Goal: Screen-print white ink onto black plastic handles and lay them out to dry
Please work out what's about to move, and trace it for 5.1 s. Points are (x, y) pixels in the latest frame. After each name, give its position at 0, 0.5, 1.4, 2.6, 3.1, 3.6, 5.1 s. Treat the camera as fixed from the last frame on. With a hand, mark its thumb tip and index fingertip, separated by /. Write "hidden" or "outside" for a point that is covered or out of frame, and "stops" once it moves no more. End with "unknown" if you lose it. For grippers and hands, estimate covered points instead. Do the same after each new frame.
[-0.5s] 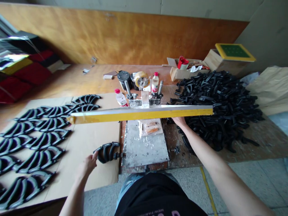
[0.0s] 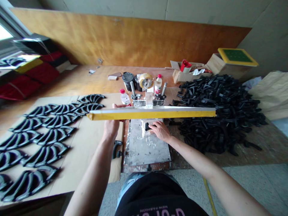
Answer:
screen-printing frame with yellow edge: (151, 112) (150, 138) (151, 140) (149, 112) (149, 112) (151, 136) (152, 125)
small wooden squeegee: (149, 98) (149, 110) (148, 106) (149, 99) stops
black plastic handle: (148, 127) hidden hidden (94, 157) (94, 156) (95, 153) (95, 153)
black plastic handle: hidden hidden hidden (172, 122) (158, 124) hidden hidden
left hand: (116, 106)/(124, 107) (131, 135)/(128, 130) (127, 132)/(127, 127) (98, 158)/(100, 165) (112, 117)/(116, 120) (122, 123)/(128, 124) (117, 115)/(125, 115)
right hand: (152, 130)/(150, 127) (150, 113)/(148, 109) (150, 110)/(147, 101) (176, 125)/(174, 122) (161, 127)/(159, 124) (167, 117)/(164, 117) (167, 103)/(166, 101)

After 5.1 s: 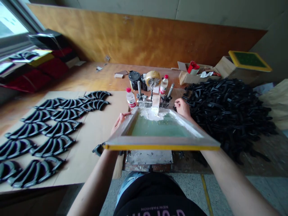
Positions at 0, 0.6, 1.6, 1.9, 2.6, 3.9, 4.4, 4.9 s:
screen-printing frame with yellow edge: (158, 127) (159, 113) (159, 113) (160, 120) (152, 139) (163, 107) stops
small wooden squeegee: (156, 102) (156, 102) (156, 102) (156, 102) (155, 127) (155, 99) stops
black plastic handle: (113, 146) (113, 146) (113, 146) (113, 146) (113, 146) (113, 146) (113, 146) (104, 142)
black plastic handle: hidden (135, 141) (93, 154) stops
black plastic handle: hidden hidden (156, 127) hidden hidden (154, 128) (81, 169) (70, 152)
left hand: (123, 114)/(130, 114) (135, 140)/(139, 144) (118, 117)/(121, 120) (121, 111)/(130, 112) (134, 137)/(133, 132) (133, 123)/(137, 122) (91, 163)/(103, 167) (83, 150)/(87, 155)
right hand: (173, 106)/(171, 103) (158, 132)/(155, 132) (157, 129)/(157, 128) (160, 128)/(157, 124) (157, 127)/(155, 128) (157, 130)/(156, 129) (112, 155)/(114, 151) (102, 152)/(105, 147)

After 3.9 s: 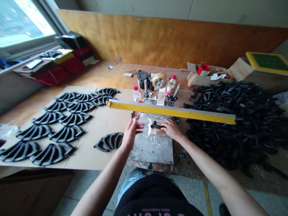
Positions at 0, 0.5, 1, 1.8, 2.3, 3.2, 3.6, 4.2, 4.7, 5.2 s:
black plastic handle: (117, 140) (117, 140) (111, 135) (109, 133) (106, 132) (99, 105) (108, 109) stops
black plastic handle: (111, 141) (111, 141) (111, 141) (109, 134) (105, 133) (97, 106) (104, 109) stops
black plastic handle: (105, 143) (105, 143) (105, 143) (105, 143) (102, 132) (93, 105) (100, 110) stops
black plastic handle: (99, 146) (99, 146) (99, 146) (94, 133) (91, 132) (87, 106) (96, 110) stops
black plastic handle: (157, 125) (86, 156) (77, 139) (69, 132) (71, 131) (78, 106) (91, 111) stops
black plastic handle: hidden hidden hidden hidden hidden hidden hidden (183, 136) (183, 129) (155, 126)
left hand: (137, 119)/(141, 119) (97, 152)/(106, 158) (91, 140)/(94, 145) (98, 138)/(100, 137) (106, 140)/(103, 134) (108, 113)/(102, 110) unknown
right hand: (160, 129)/(160, 128) (115, 148)/(118, 144) (106, 144)/(110, 140) (108, 143)/(108, 137) (109, 139)/(109, 137) (114, 126)/(114, 123) (187, 145)/(192, 139) (181, 139)/(186, 134) (181, 132)/(182, 128) (155, 131)/(154, 124)

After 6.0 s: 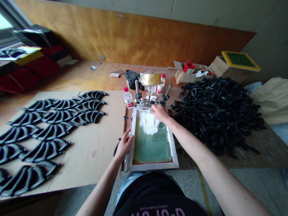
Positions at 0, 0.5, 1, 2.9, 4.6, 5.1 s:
screen-printing frame with yellow edge: (152, 138) (153, 137) (155, 137) (155, 140) (158, 110) (158, 110)
small wooden squeegee: (153, 110) (152, 121) (158, 101) stops
black plastic handle: hidden hidden hidden hidden (153, 126) (134, 136)
left hand: (133, 135)/(131, 130) (133, 135)/(131, 131) (126, 125)/(131, 125) (128, 130)/(132, 130) (134, 117)/(137, 117) unknown
right hand: (152, 113)/(151, 109) (155, 126)/(153, 128) (161, 102)/(162, 95) (169, 120)/(169, 117) (156, 128)/(156, 125) unknown

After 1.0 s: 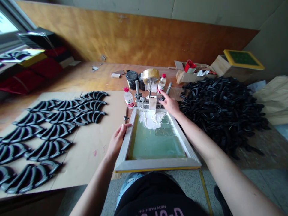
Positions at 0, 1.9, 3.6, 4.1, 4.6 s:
screen-printing frame with yellow edge: (154, 137) (155, 140) (158, 110) stops
black plastic handle: hidden hidden (153, 126) (135, 136) (106, 151)
left hand: (126, 125)/(131, 125) (128, 130)/(132, 130) (134, 117)/(137, 117) unknown
right hand: (161, 102)/(162, 95) (170, 120)/(169, 117) (157, 128)/(157, 125) unknown

